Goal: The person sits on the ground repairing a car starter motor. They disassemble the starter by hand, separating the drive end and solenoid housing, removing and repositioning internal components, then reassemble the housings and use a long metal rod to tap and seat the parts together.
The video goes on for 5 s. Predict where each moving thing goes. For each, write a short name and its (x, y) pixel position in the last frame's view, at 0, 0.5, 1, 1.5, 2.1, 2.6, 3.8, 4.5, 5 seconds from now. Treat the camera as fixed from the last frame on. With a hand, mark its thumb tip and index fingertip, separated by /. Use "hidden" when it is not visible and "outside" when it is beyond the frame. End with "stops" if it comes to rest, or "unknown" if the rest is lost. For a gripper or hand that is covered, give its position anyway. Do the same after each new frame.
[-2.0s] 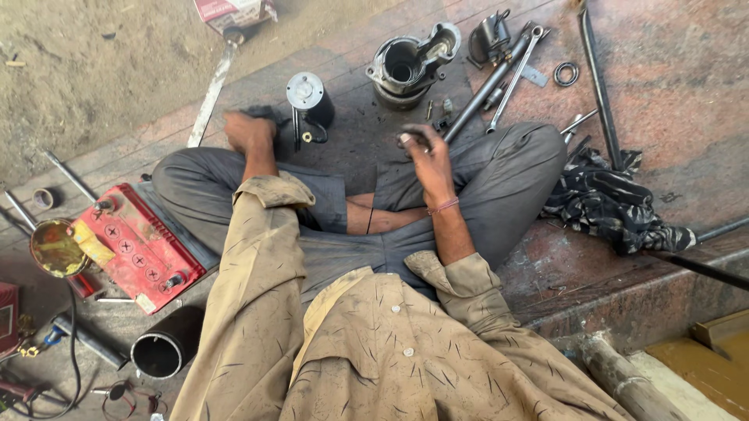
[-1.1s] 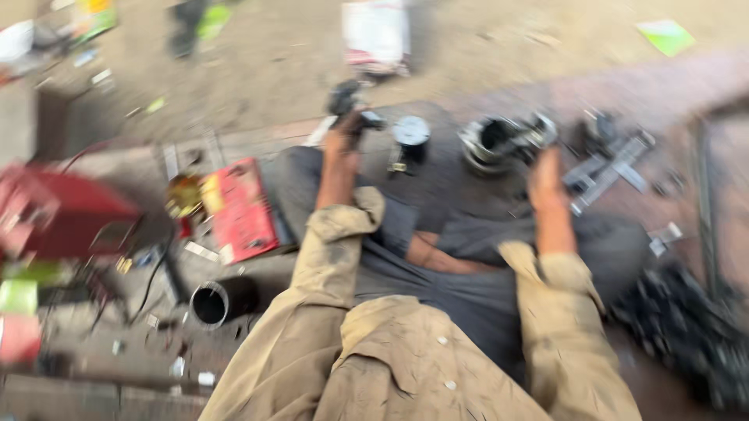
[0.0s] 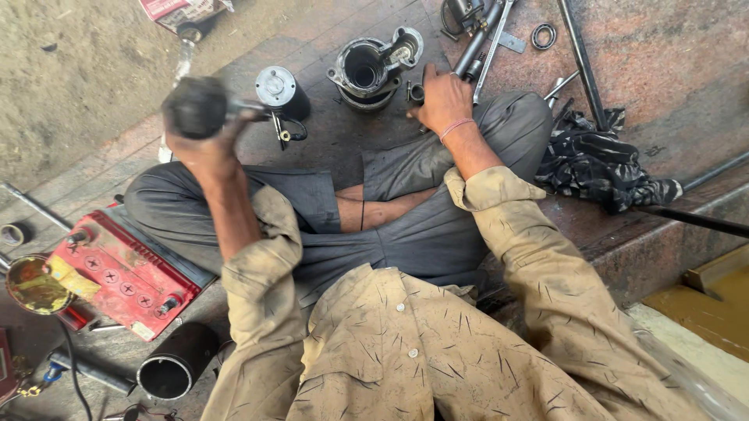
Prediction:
black starter drive gear assembly: (201, 109) (356, 127) (381, 139) (379, 149) (389, 156) (387, 160) (379, 201) (377, 181) (375, 120)
small black fork lever: (485, 71) (425, 126) (422, 138) (419, 146) (434, 146) (426, 151) (435, 186) (420, 183) (426, 118)
left hand: (248, 109)/(197, 84) (390, 149)/(349, 99) (404, 162)/(372, 106) (405, 175)/(372, 120) (416, 177)/(391, 145) (412, 179)/(388, 152) (406, 207)/(364, 161) (408, 208)/(369, 148) (407, 143)/(362, 77)
right hand: (412, 112)/(433, 80) (440, 135)/(458, 106) (420, 162)/(430, 127) (415, 177)/(424, 144) (426, 142)/(425, 130) (425, 159)/(425, 141) (450, 205)/(454, 168) (414, 228)/(424, 173) (418, 154)/(426, 108)

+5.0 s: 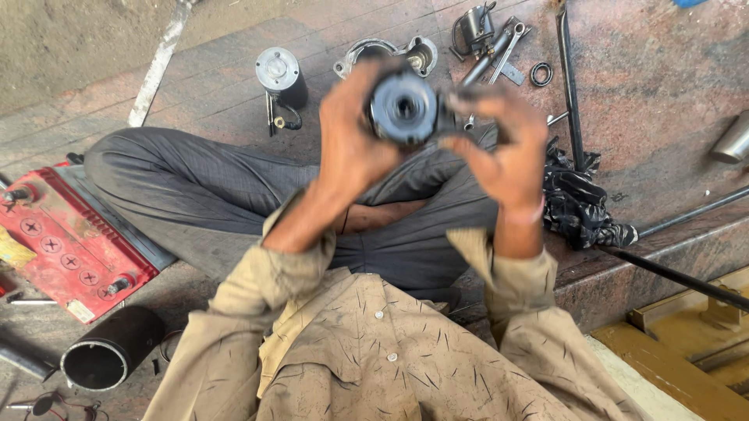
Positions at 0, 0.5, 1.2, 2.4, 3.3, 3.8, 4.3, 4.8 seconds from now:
black starter drive gear assembly: (404, 109) (389, 74) (391, 72) (387, 84) (391, 94) (380, 97) (398, 66) (395, 16)
small black fork lever: (447, 113) (427, 69) (431, 65) (430, 76) (427, 87) (418, 86) (435, 67) (433, 22)
silver drive end housing: (384, 57) (384, 57) (384, 57) (384, 57) (384, 57) (403, 86) (416, 58) (414, 4)
left hand: (426, 133)/(401, 69) (419, 83)/(382, 33) (427, 100)/(381, 38) (410, 118)/(377, 54) (412, 127)/(388, 61) (392, 135)/(368, 64) (411, 103)/(389, 32) (408, 67)/outside
right hand: (436, 143)/(449, 105) (420, 89)/(426, 52) (424, 89)/(429, 51) (424, 101)/(430, 60) (453, 90)/(450, 62) (430, 86)/(423, 74) (448, 63)/(442, 49) (451, 13)/outside

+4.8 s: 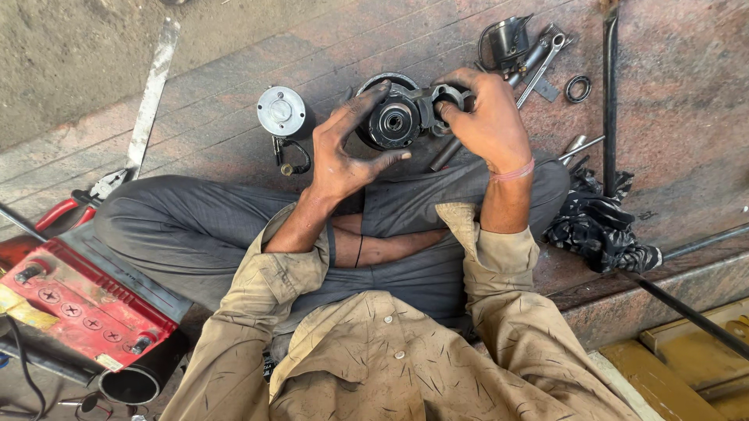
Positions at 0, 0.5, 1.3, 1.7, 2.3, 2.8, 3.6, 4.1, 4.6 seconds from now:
left hand: (405, 159)/(382, 92) (404, 149)/(382, 87) (404, 146)/(381, 82) (402, 158)/(404, 98) (420, 150)/(421, 116) (418, 151)/(379, 67) (415, 154)/(387, 77) (419, 154)/(389, 74) (422, 152)/(392, 71)
right hand: (443, 105)/(437, 85) (443, 100)/(438, 75) (443, 97)/(439, 74) (441, 101)/(435, 82) (441, 113)/(435, 94) (418, 153)/(410, 92) (420, 136)/(461, 108) (399, 145)/(426, 94) (431, 143)/(427, 101)

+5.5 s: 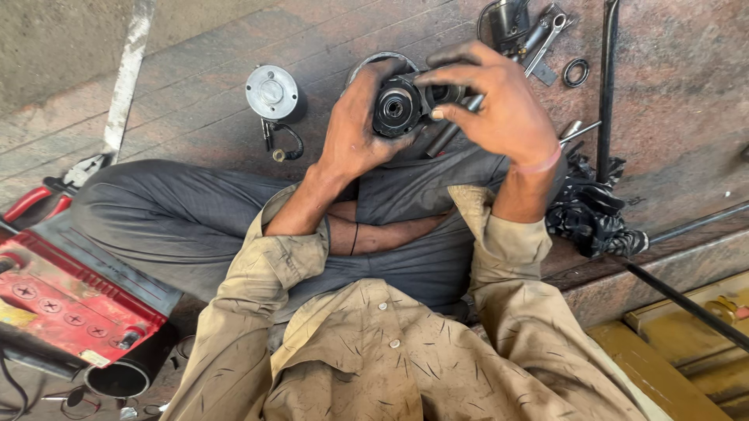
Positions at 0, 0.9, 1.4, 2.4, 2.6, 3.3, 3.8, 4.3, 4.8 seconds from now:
left hand: (416, 134)/(398, 66) (400, 142)/(390, 66) (403, 136)/(389, 62) (396, 143)/(387, 69) (397, 143)/(384, 72) (402, 149)/(393, 71) (406, 155)/(395, 80) (413, 155)/(428, 97) (430, 119)/(433, 80)
right hand: (434, 123)/(424, 82) (444, 86)/(441, 57) (447, 80)/(442, 53) (445, 83)/(442, 60) (443, 90)/(441, 66) (433, 96)/(442, 67) (439, 118)/(438, 73) (449, 94)/(437, 66) (450, 82)/(436, 55)

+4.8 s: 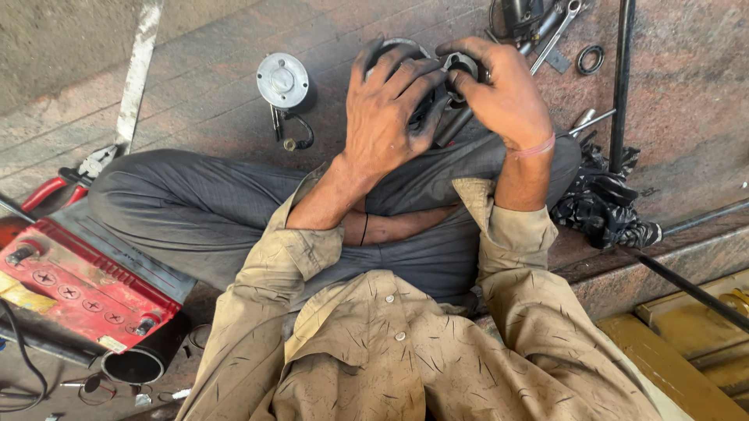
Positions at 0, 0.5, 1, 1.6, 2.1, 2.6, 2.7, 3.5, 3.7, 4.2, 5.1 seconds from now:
left hand: (436, 109)/(438, 74) (437, 104)/(435, 59) (439, 104)/(432, 63) (437, 109)/(427, 71) (437, 109)/(427, 74) (438, 110)/(429, 75) (438, 109)/(429, 75) (441, 108)/(431, 72) (444, 104)/(418, 31) (445, 103)/(395, 9) (444, 103)/(398, 10)

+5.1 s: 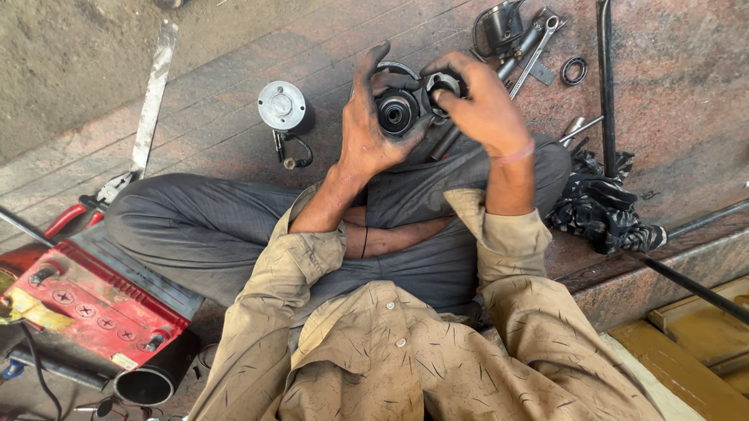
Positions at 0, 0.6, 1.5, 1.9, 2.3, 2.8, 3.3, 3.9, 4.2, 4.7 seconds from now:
black starter drive gear assembly: (396, 115) (395, 113) (384, 116) (393, 118) (389, 124) (390, 129) (392, 134) (374, 142) stops
silver drive end housing: (410, 91) (408, 91) (393, 108) stops
black solenoid with wire loop: (499, 28) (499, 28) (499, 28) (507, 36) (536, 59) (523, 242) (540, 214) (438, 249) (391, 236) (379, 229)
left hand: (427, 120)/(379, 46) (428, 120)/(379, 45) (421, 121)/(376, 50) (415, 152)/(389, 66) (416, 163)/(395, 95) (415, 177)/(402, 121) (425, 190)/(408, 115) (434, 263)/(412, 200) (404, 237)/(391, 201) (398, 227)/(390, 209)
right hand: (439, 95)/(427, 73) (441, 92)/(430, 73) (510, 27)/(529, 16) (473, 38)/outside (495, 53)/(552, 11) (538, 185)/(489, 172) (553, 151)/(514, 141) (421, 214)/(411, 188) (393, 196)/(377, 202) (471, 162)/(497, 133)

